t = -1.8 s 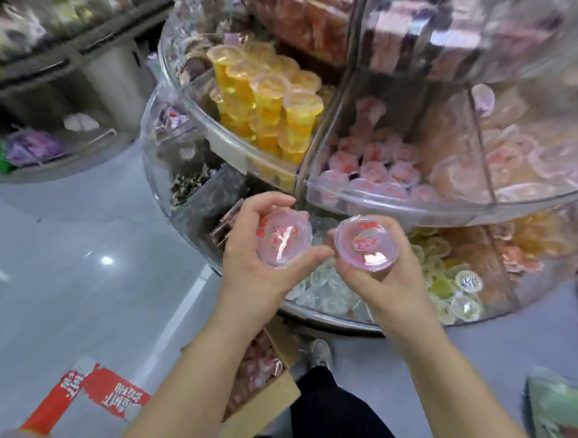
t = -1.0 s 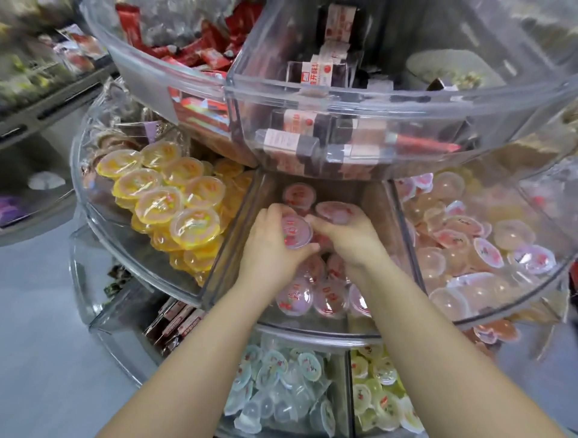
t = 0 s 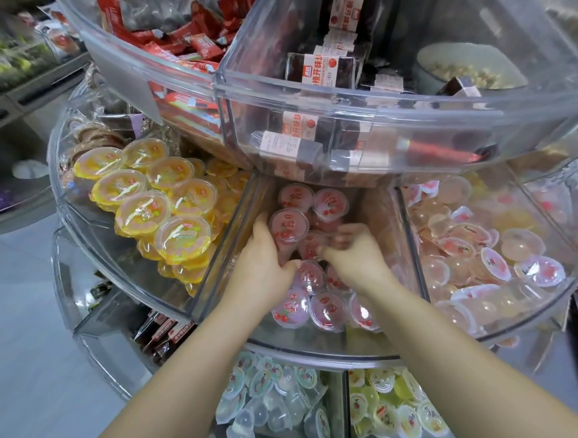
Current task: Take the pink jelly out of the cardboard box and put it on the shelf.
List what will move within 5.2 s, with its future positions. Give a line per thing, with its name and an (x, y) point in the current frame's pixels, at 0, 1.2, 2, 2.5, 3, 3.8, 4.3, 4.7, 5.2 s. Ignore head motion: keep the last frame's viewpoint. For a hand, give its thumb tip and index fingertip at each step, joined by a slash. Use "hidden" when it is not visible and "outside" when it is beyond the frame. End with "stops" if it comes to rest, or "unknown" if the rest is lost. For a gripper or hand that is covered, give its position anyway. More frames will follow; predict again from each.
pink jelly cup: hidden hidden hidden outside outside (288, 261) (319, 232) stops
pink jelly cup: hidden hidden hidden outside outside (340, 240) (350, 233) (353, 236) (355, 235)
left hand: (299, 258)/(263, 206) outside outside outside outside (304, 277)/(286, 247) (328, 244)/(304, 212) (315, 243)/(309, 210) (310, 240)/(306, 213)
right hand: (316, 245)/(332, 226) outside outside outside outside (321, 248)/(336, 228) (342, 250)/(346, 238) (340, 244)/(340, 238) (343, 244)/(344, 239)

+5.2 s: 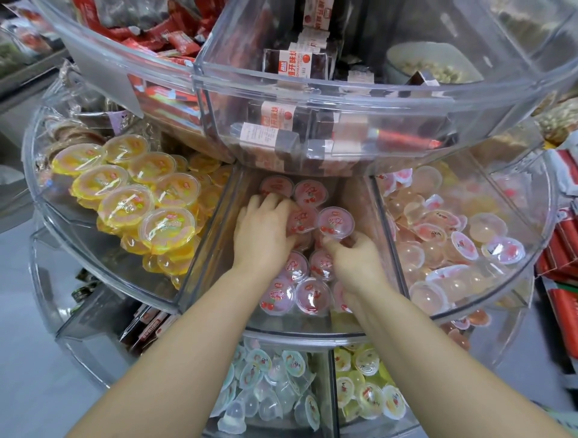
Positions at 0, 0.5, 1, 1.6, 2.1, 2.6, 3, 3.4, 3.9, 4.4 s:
pink jelly cup: hidden hidden hidden hidden outside outside outside (244, 312) (266, 255) (261, 242)
pink jelly cup: hidden hidden hidden hidden outside outside outside (320, 306) (300, 258) (297, 251)
left hand: (293, 231)/(288, 205) (192, 321)/(193, 306) outside outside outside outside outside/(50, 420) (276, 336)/(256, 276) (276, 267)/(257, 240) (261, 256)/(239, 243)
right hand: (324, 233)/(325, 228) (257, 301)/(257, 271) outside outside/(231, 430) outside outside outside/(84, 429) (285, 330)/(300, 280) (288, 268)/(295, 238) (287, 262)/(291, 246)

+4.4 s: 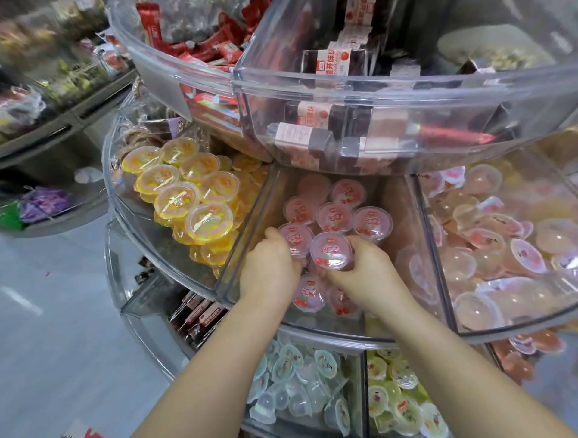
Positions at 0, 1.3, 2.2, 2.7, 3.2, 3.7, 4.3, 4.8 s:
pink jelly cup: hidden hidden (226, 431) outside (115, 373) (304, 282) (307, 277) (297, 275)
pink jelly cup: hidden hidden (241, 421) outside (154, 413) (388, 282) (366, 265) (369, 254)
left hand: (295, 254)/(274, 239) outside (229, 435)/(224, 426) outside (134, 406)/(131, 345) (342, 314)/(307, 246) (307, 297)/(336, 262) (284, 289)/(325, 286)
right hand: (319, 261)/(324, 245) outside (240, 431)/(240, 417) outside outside/(158, 367) (358, 298)/(376, 244) (358, 285)/(350, 232) (374, 272)/(358, 248)

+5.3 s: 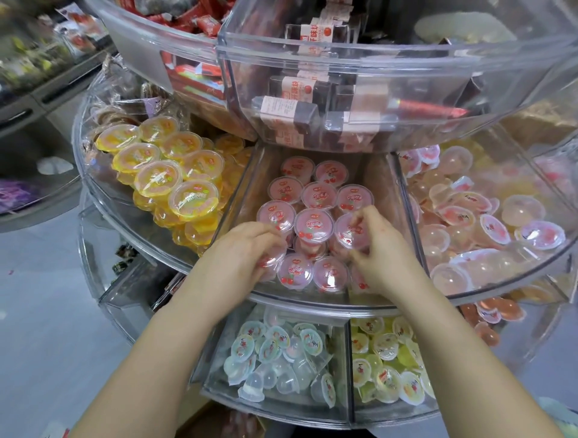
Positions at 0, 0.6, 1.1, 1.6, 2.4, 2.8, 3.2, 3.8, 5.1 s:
pink jelly cup: hidden hidden hidden hidden hidden hidden (211, 429) outside (300, 264)
pink jelly cup: hidden hidden hidden hidden hidden hidden (225, 422) outside (340, 265)
left hand: (265, 271)/(282, 245) (263, 283)/(275, 247) (256, 275)/(269, 259) (254, 271)/(263, 254) outside (222, 434)/(217, 428) (223, 429)/(213, 425) outside (298, 278)/(325, 251)
right hand: (346, 248)/(351, 227) (341, 254)/(357, 233) (363, 247)/(362, 232) (341, 260)/(359, 228) outside (237, 426)/(238, 412) (234, 424)/(233, 416) outside (309, 273)/(350, 247)

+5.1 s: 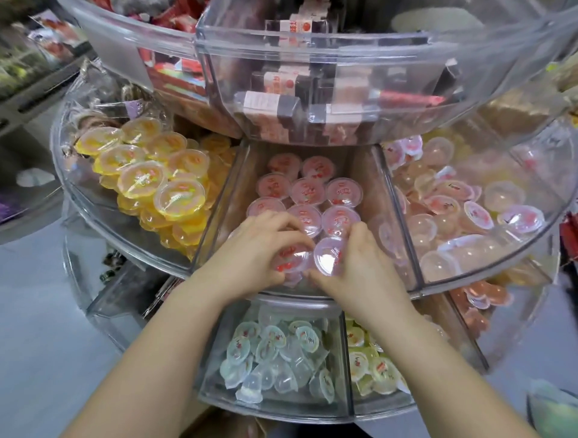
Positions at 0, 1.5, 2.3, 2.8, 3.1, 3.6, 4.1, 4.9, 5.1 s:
pink jelly cup: hidden hidden hidden hidden outside outside (219, 425) (300, 264) (293, 253)
pink jelly cup: hidden hidden hidden (245, 437) (225, 437) outside (315, 431) (372, 258) (375, 261)
left hand: (290, 273)/(315, 244) (179, 322)/(179, 309) outside outside outside outside (254, 431)/(214, 355) (325, 274)/(296, 222) (317, 263)/(286, 212)
right hand: (301, 268)/(340, 239) (227, 311)/(239, 305) outside/(240, 432) outside/(246, 433) outside outside outside/(286, 389) (375, 264)/(335, 233) (365, 286)/(345, 234)

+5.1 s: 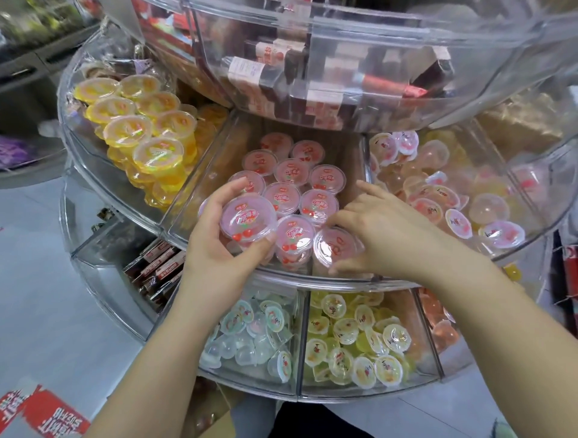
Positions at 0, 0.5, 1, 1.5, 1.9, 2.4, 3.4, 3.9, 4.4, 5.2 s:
pink jelly cup: (248, 219) (245, 215) (230, 179) (241, 160) (248, 160) (240, 161) stops
pink jelly cup: (338, 247) (339, 237) (334, 223) hidden hidden hidden hidden hidden hidden hidden
pink jelly cup: hidden hidden hidden hidden hidden hidden hidden (186, 415) outside (230, 257)
pink jelly cup: hidden hidden hidden hidden hidden hidden hidden (187, 395) outside (320, 252)
left hand: (275, 235)/(251, 180) (271, 233)/(246, 176) (254, 199)/(228, 149) (256, 180)/(237, 133) (254, 185)/(239, 128) (179, 241)/(165, 208) (198, 421)/(194, 407) (189, 421)/(182, 416) outside (266, 285)/(241, 205)
right hand: (324, 269)/(317, 218) (337, 255)/(317, 209) (297, 222)/(293, 190) (281, 215)/(276, 192) (282, 215)/(279, 193) (227, 233)/(215, 219) (204, 384)/(200, 374) (189, 407)/(184, 388) outside (287, 284)/(297, 209)

